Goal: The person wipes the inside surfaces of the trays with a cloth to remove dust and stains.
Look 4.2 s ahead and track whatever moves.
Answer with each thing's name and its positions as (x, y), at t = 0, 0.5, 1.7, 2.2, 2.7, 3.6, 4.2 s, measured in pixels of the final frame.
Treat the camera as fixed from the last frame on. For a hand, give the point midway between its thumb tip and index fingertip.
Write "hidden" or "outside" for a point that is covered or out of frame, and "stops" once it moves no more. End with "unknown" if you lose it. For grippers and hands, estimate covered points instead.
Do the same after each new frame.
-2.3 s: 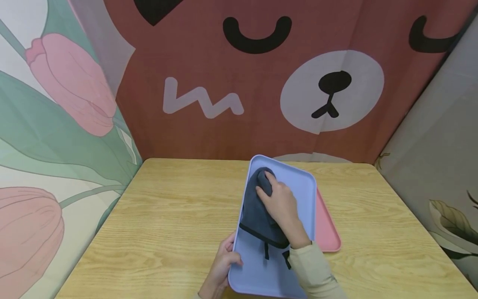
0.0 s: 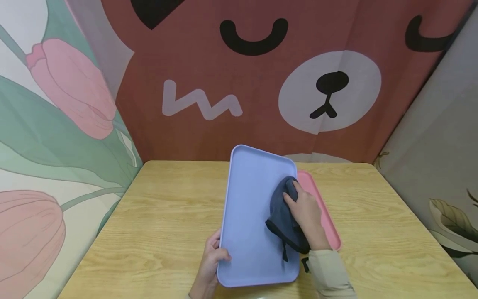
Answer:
light blue plastic tray: (261, 216) (261, 217) (270, 221) (275, 222) (275, 222) (264, 218) (259, 216)
dark gray cloth: (288, 216) (282, 219) (264, 216) (260, 215) (262, 215) (275, 217) (283, 219)
left hand: (234, 240) (236, 240) (248, 244) (250, 250) (248, 245) (240, 243) (236, 241)
right hand: (293, 188) (289, 189) (267, 185) (261, 184) (263, 184) (280, 187) (289, 189)

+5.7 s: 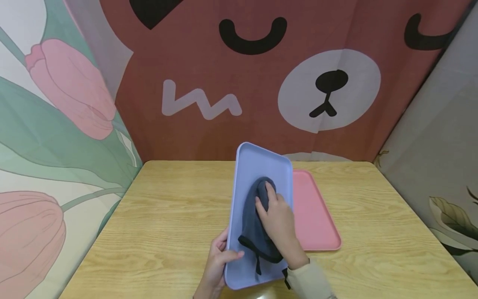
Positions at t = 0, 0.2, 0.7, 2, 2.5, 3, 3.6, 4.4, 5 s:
light blue plastic tray: (261, 215) (263, 216) (266, 216) (262, 211) (258, 211) (257, 210) (253, 208) stops
dark gray cloth: (261, 222) (255, 224) (252, 225) (269, 220) (285, 220) (281, 221) (265, 226) (251, 232) (242, 240)
left hand: (244, 235) (246, 235) (245, 235) (237, 238) (234, 239) (235, 237) (232, 236) (233, 225) (229, 222)
right hand: (263, 191) (256, 193) (249, 195) (270, 190) (289, 189) (284, 191) (264, 195) (247, 203) (233, 212)

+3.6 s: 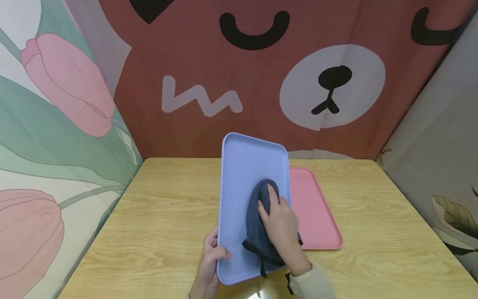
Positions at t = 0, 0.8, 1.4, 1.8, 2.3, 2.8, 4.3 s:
light blue plastic tray: (255, 208) (255, 209) (255, 208) (256, 208) (254, 208) (254, 208) (242, 202)
dark gray cloth: (266, 226) (253, 232) (243, 240) (244, 242) (244, 250) (244, 257) (233, 276)
left hand: (233, 236) (234, 225) (230, 222) (230, 221) (229, 218) (228, 219) (217, 215)
right hand: (266, 194) (248, 202) (234, 211) (232, 215) (230, 224) (228, 233) (219, 268)

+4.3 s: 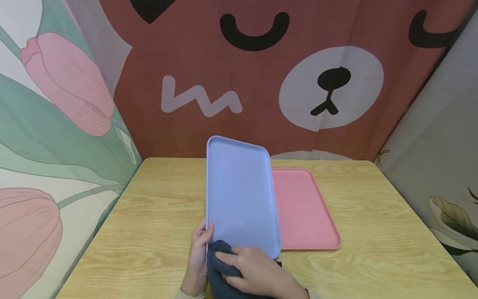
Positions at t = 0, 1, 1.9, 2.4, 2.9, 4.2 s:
dark gray cloth: (233, 276) (233, 277) (248, 268) (261, 260) (274, 256) (298, 247)
right hand: (219, 268) (221, 270) (236, 246) (252, 234) (268, 230) (289, 214)

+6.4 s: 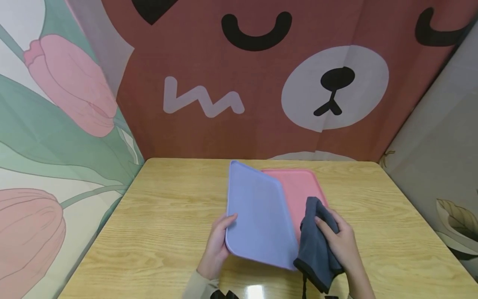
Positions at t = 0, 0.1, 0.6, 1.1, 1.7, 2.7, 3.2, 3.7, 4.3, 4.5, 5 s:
light blue plastic tray: (262, 217) (264, 217) (266, 217) (272, 216) (277, 215) (286, 213) (290, 212) (292, 211) stops
dark gray cloth: (319, 243) (318, 244) (316, 245) (314, 247) (312, 248) (309, 250) stops
left hand: (240, 211) (242, 212) (244, 217) (245, 220) (251, 229) unknown
right hand: (320, 211) (319, 211) (315, 212) (313, 214) (310, 215) (306, 217) (305, 217) stops

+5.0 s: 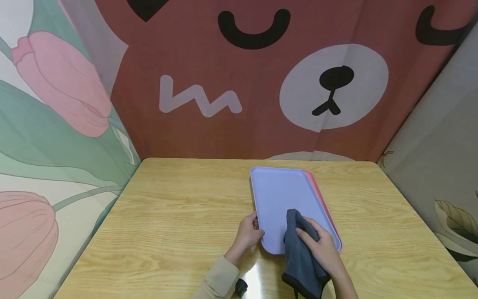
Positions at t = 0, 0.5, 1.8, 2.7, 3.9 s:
dark gray cloth: (305, 254) (304, 254) (302, 256) (298, 258) (263, 248)
left hand: (262, 222) (261, 222) (265, 222) (263, 222) (218, 213)
right hand: (300, 222) (299, 222) (296, 222) (292, 226) (254, 215)

